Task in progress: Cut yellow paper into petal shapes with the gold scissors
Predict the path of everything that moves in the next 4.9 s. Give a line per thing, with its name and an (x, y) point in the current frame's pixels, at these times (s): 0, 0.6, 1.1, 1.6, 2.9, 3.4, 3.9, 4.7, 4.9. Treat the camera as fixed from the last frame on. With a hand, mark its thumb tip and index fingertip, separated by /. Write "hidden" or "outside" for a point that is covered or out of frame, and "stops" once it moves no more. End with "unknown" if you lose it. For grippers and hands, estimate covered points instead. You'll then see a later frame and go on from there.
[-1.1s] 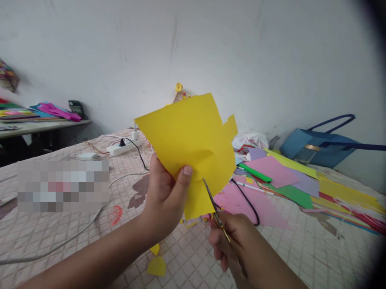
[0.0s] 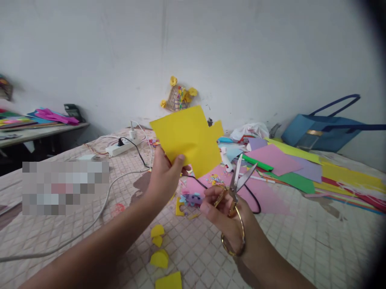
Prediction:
gold-handled scissors: (233, 193) (255, 179) (262, 176) (235, 185) (244, 185) (244, 184) (244, 183) (240, 190) (241, 189)
large yellow paper sheet: (188, 140) (187, 170) stops
small yellow paper rectangle: (169, 281) (169, 281) outside (212, 201) (218, 200) (218, 200) (217, 200) (215, 209) (215, 211)
left hand: (185, 156)/(177, 151) (185, 225)/(178, 212) outside/(204, 278) (216, 196)/(214, 193) (214, 197)/(212, 191) (217, 201)/(213, 193) (211, 188)/(209, 197) (214, 200)/(204, 215) (215, 202)/(204, 216)
right hand: (202, 204)/(205, 197) (221, 183)/(224, 182) (229, 178)/(228, 183) (209, 201)/(206, 202) (216, 197)/(215, 198) (217, 201)/(214, 202) (217, 198)/(215, 199) (216, 197)/(219, 210) (215, 197)/(219, 209)

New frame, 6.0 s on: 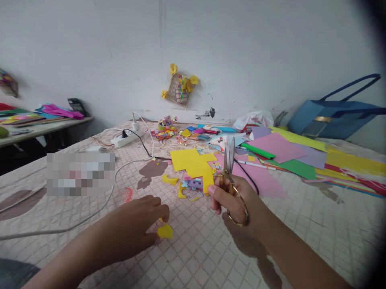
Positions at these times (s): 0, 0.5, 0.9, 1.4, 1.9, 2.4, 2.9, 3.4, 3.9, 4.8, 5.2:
gold-handled scissors: (227, 177) (225, 179) (227, 176) (234, 171) (231, 173) (236, 173) (230, 173) (232, 172) (201, 190) (226, 180) (228, 181)
small yellow paper rectangle: (208, 180) (208, 181) (210, 177) (215, 167) (210, 177) (212, 183) (209, 186) (211, 183) (192, 200) (199, 181) (201, 184)
yellow paper petal: (163, 210) (163, 210) (163, 210) (163, 210) (163, 210) (163, 210) (163, 210) (163, 210) (163, 208) (180, 223) (180, 223)
yellow paper petal: (170, 203) (178, 188) (184, 177) (211, 160) hidden hidden hidden hidden hidden hidden hidden
left hand: (157, 236)/(166, 227) (163, 220)/(169, 225) (188, 183)/(186, 184) (213, 165)/(211, 165) (211, 167)/(209, 167) (211, 171)/(209, 174) (208, 181)/(221, 176) (195, 180)/(204, 176) (158, 215)/(164, 208) (200, 185)/(194, 185) (200, 186)/(195, 186)
right hand: (207, 189)/(215, 197) (208, 187)/(214, 199) (207, 185)/(217, 194) (211, 178)/(219, 186) (208, 180)/(213, 185) (213, 179)/(218, 185) (211, 189)/(213, 190) (214, 186)/(217, 187) (198, 203)/(198, 203) (205, 186)/(204, 181) (206, 187)/(205, 182)

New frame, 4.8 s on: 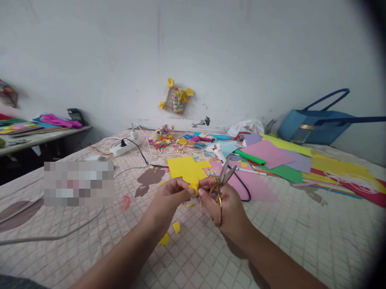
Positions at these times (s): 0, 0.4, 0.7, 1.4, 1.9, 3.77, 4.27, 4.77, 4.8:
gold-handled scissors: (218, 185) (220, 186) (223, 184) (222, 187) (224, 189) hidden hidden (211, 216) (210, 216)
small yellow paper rectangle: (194, 187) (196, 189) (196, 189) (196, 190) (196, 193) (199, 187) (178, 189) (184, 200) (184, 200)
left hand: (195, 190)/(190, 190) (195, 192)/(191, 191) (197, 195)/(192, 189) (197, 199)/(195, 184) (189, 191)/(193, 183) (198, 191)/(196, 190) (181, 188)/(175, 192) (186, 201)/(177, 201) (186, 201)/(178, 202)
right hand: (199, 191)/(199, 187) (200, 192)/(200, 188) (200, 191)/(202, 191) (201, 193)/(201, 197) (202, 194)/(200, 195) unknown

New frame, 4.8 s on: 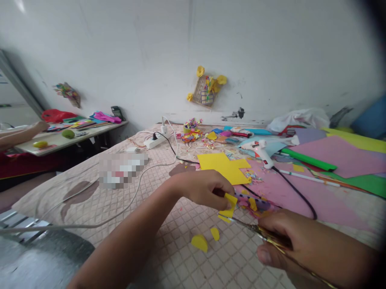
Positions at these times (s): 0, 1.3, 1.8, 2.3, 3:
gold-handled scissors: (258, 230) (256, 232) (263, 218) (268, 217) (266, 216)
small yellow paper rectangle: (229, 206) (231, 205) (225, 168) (227, 174) (231, 178)
left hand: (231, 209)/(220, 207) (230, 209)/(221, 210) (226, 170)/(220, 176) (231, 175)/(222, 182) (233, 180)/(223, 186)
right hand: (258, 250)/(272, 249) (250, 251)/(271, 258) (251, 228)/(263, 236) (250, 223)/(266, 235) (251, 222)/(269, 235)

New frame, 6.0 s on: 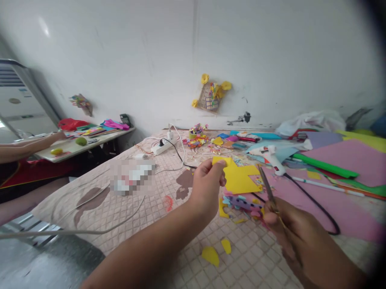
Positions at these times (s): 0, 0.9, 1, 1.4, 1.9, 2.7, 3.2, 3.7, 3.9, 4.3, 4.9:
gold-handled scissors: hidden (274, 194) (281, 201) (246, 203) (240, 201) (242, 202) (245, 203) (245, 203) (247, 202) (247, 203) (289, 188)
small yellow paper rectangle: (220, 163) (241, 177) (243, 177) (233, 170) (230, 167) (235, 171) (238, 173) (237, 172) (237, 172) (236, 170) (251, 186)
left hand: (227, 162)/(223, 172) (246, 177)/(236, 194) (244, 176)/(240, 194) (233, 169)/(237, 184) (233, 168)/(234, 183) (237, 170)/(237, 186) (240, 172)/(241, 188) (240, 172)/(239, 187) (239, 171)/(238, 187) (237, 169)/(238, 183) (253, 192)/(247, 202)

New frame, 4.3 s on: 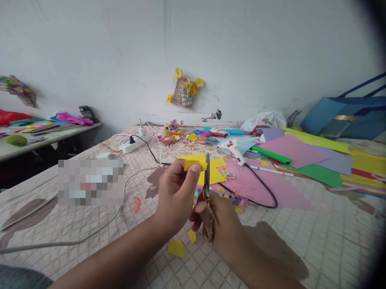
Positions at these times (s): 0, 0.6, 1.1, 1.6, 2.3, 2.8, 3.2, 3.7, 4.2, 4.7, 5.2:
gold-handled scissors: (206, 194) (239, 177) (243, 176) (257, 187) (244, 185) (226, 190) (234, 184) (238, 178) (216, 195) stops
small yellow paper rectangle: (195, 165) (211, 178) (216, 178) (219, 183) (216, 185) (213, 190) (218, 185) (212, 176) (201, 170) (205, 173) (204, 172)
left hand: (196, 164)/(197, 177) (211, 184)/(206, 193) (219, 183)/(213, 192) (221, 188)/(218, 196) (216, 190)/(211, 199) (209, 194)/(207, 200) (221, 193)/(216, 197) (214, 179)/(209, 189) (206, 173)/(202, 182) (210, 176)/(204, 185) (208, 175)/(203, 184)
right hand: (194, 201)/(193, 212) (217, 187)/(221, 195) (220, 184)/(226, 194) (219, 188)/(223, 206) (219, 187)/(218, 191) (215, 197)/(221, 205) (219, 192)/(225, 200) (221, 181)/(226, 195) (204, 207)/(211, 214) (208, 200)/(208, 208) (205, 201)/(203, 200)

